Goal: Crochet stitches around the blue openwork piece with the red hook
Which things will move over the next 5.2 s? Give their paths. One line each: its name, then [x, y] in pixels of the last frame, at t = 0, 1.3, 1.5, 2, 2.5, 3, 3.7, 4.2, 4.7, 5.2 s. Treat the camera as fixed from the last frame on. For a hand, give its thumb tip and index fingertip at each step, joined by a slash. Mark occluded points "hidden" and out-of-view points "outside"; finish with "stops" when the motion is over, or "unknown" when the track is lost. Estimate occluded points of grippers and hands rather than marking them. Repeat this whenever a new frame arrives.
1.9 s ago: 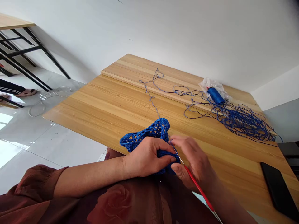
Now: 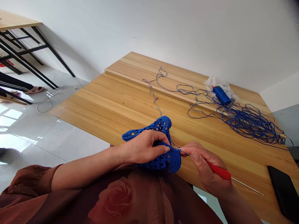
blue openwork crochet piece: [153, 129] [154, 130] [154, 129] [152, 127] [159, 133] [158, 131] stops
red-handled crochet hook: [217, 170] [205, 183] [197, 183] [211, 197] [219, 174] [203, 184] [199, 184] [210, 190] [218, 198] [220, 184]
left hand: [170, 150]/[169, 152] [174, 152]/[174, 151] [174, 153]/[175, 153] [170, 150]/[174, 151] [173, 166]/[175, 163] [178, 157]/[174, 154] [177, 157]/[180, 156] [176, 157]/[173, 154] [171, 164]/[169, 162] [169, 164]/[170, 164]
right hand: [191, 155]/[181, 153] [180, 153]/[179, 157] [170, 161]/[172, 148] [184, 166]/[176, 155] [200, 173]/[181, 172] [181, 173]/[178, 157] [172, 165]/[176, 150] [185, 166]/[180, 158] [186, 175]/[174, 163] [190, 168]/[173, 165]

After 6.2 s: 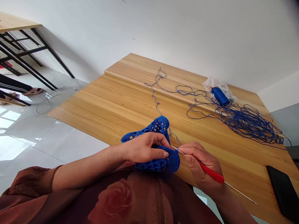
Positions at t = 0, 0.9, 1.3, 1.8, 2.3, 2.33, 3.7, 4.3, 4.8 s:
blue openwork crochet piece: [153, 130] [153, 130] [152, 130] [152, 129] [151, 129] [151, 129] [147, 126] [154, 131] [153, 131]
red-handled crochet hook: [211, 173] [218, 157] [211, 178] [221, 169] [212, 177] [212, 179] [213, 202] [201, 184] [199, 183]
left hand: [171, 158]/[171, 153] [171, 150]/[169, 153] [170, 151]/[169, 152] [171, 151]/[170, 153] [171, 151]/[168, 152] [171, 151]/[168, 152] [167, 149]/[172, 151] [174, 159]/[173, 154] [173, 156]/[172, 153]
right hand: [184, 156]/[177, 153] [186, 156]/[179, 160] [180, 154]/[174, 155] [184, 157]/[175, 155] [179, 158]/[174, 158] [178, 157]/[175, 158] [183, 165]/[173, 155] [179, 174]/[177, 156] [180, 171]/[177, 153]

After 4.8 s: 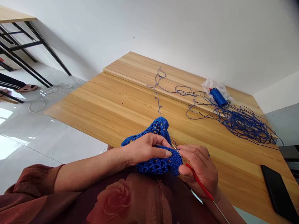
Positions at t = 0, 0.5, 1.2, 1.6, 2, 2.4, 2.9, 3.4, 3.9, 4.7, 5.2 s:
blue openwork crochet piece: [154, 131] [154, 131] [154, 132] [154, 132] [154, 132] [155, 132] [156, 132] [156, 132] [154, 132] [149, 138] [150, 131]
red-handled crochet hook: [200, 183] [202, 183] [203, 182] [207, 173] [207, 173] [207, 173] [206, 168] [205, 168] [204, 169] [203, 201] [193, 185]
left hand: [174, 156]/[173, 153] [177, 157]/[174, 153] [178, 159]/[175, 152] [176, 151]/[173, 150] [177, 150]/[173, 150] [176, 150]/[173, 150] [175, 145]/[170, 150] [174, 144]/[169, 149] [173, 143]/[170, 149] [175, 166]/[170, 161] [176, 152]/[174, 151]
right hand: [181, 171]/[177, 154] [183, 164]/[177, 151] [186, 168]/[176, 153] [193, 160]/[176, 158] [192, 160]/[176, 158] [193, 159]/[177, 158] [189, 149]/[178, 159] [184, 146]/[178, 158] [184, 149]/[177, 159] [182, 176]/[175, 164] [169, 164]/[174, 150]

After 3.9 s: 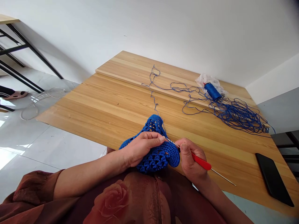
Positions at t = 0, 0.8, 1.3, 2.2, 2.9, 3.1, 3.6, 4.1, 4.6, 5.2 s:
blue openwork crochet piece: [151, 130] [147, 137] [147, 130] [149, 126] [149, 128] [149, 128] [149, 128] [151, 132] [152, 131] [150, 128]
red-handled crochet hook: [200, 162] [201, 191] [191, 177] [198, 173] [206, 182] [211, 171] [212, 173] [210, 165] [199, 153] [203, 166]
left hand: [169, 139]/[168, 145] [173, 161]/[168, 157] [173, 148]/[172, 147] [173, 146]/[168, 145] [165, 155]/[164, 155] [166, 156]/[165, 156] [166, 156]/[165, 154] [165, 163]/[164, 163] [166, 163]/[165, 164] [172, 155]/[167, 152]
right hand: [181, 144]/[175, 154] [180, 170]/[173, 159] [167, 160]/[171, 146] [179, 154]/[173, 148] [180, 165]/[168, 154] [183, 160]/[168, 156] [184, 162]/[170, 155] [185, 164]/[168, 163] [181, 155]/[172, 166] [181, 157]/[173, 151]

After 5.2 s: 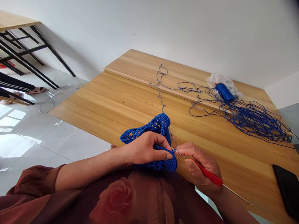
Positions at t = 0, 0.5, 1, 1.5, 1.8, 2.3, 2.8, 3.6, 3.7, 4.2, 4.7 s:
blue openwork crochet piece: [153, 129] [153, 128] [153, 128] [152, 128] [152, 127] [151, 128] [152, 127] [151, 126] [150, 126] [149, 124] [156, 131]
red-handled crochet hook: [210, 175] [214, 173] [217, 169] [221, 164] [222, 166] [218, 173] [222, 169] [198, 181] [197, 178] [196, 188] [214, 173]
left hand: [175, 159]/[170, 156] [172, 155]/[170, 153] [171, 154]/[171, 151] [171, 154]/[169, 152] [172, 154]/[168, 151] [171, 155]/[171, 151] [172, 154]/[169, 150] [173, 149]/[171, 147] [174, 149]/[172, 146] [168, 145]/[170, 144] [173, 163]/[173, 161]
right hand: [185, 162]/[176, 155] [186, 156]/[179, 153] [188, 156]/[179, 154] [189, 159]/[178, 154] [187, 157]/[177, 154] [185, 152]/[179, 153] [187, 157]/[179, 154] [178, 154]/[181, 156] [170, 157]/[176, 147] [177, 159]/[173, 150] [188, 167]/[181, 167]

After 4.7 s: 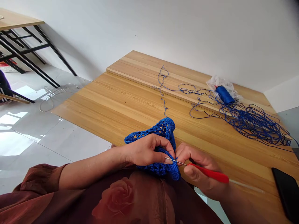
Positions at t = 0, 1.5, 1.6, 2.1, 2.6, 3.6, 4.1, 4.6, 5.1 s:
blue openwork crochet piece: [156, 132] [152, 127] [153, 127] [153, 129] [153, 129] [152, 129] [152, 129] [152, 128] [155, 131]
red-handled crochet hook: [214, 174] [208, 186] [213, 187] [224, 188] [213, 176] [219, 162] [199, 186] [215, 198] [207, 189]
left hand: [174, 163]/[173, 162] [174, 151]/[173, 149] [173, 152]/[172, 151] [170, 159]/[170, 158] [171, 156]/[170, 153] [171, 152]/[169, 153] [175, 156]/[174, 155] [173, 153]/[175, 153] [176, 159]/[175, 157]
right hand: [188, 168]/[181, 168] [185, 160]/[179, 154] [187, 161]/[179, 155] [189, 169]/[175, 164] [185, 155]/[178, 151] [184, 157]/[180, 163] [171, 162]/[174, 155] [185, 165]/[177, 158] [181, 180]/[177, 161]

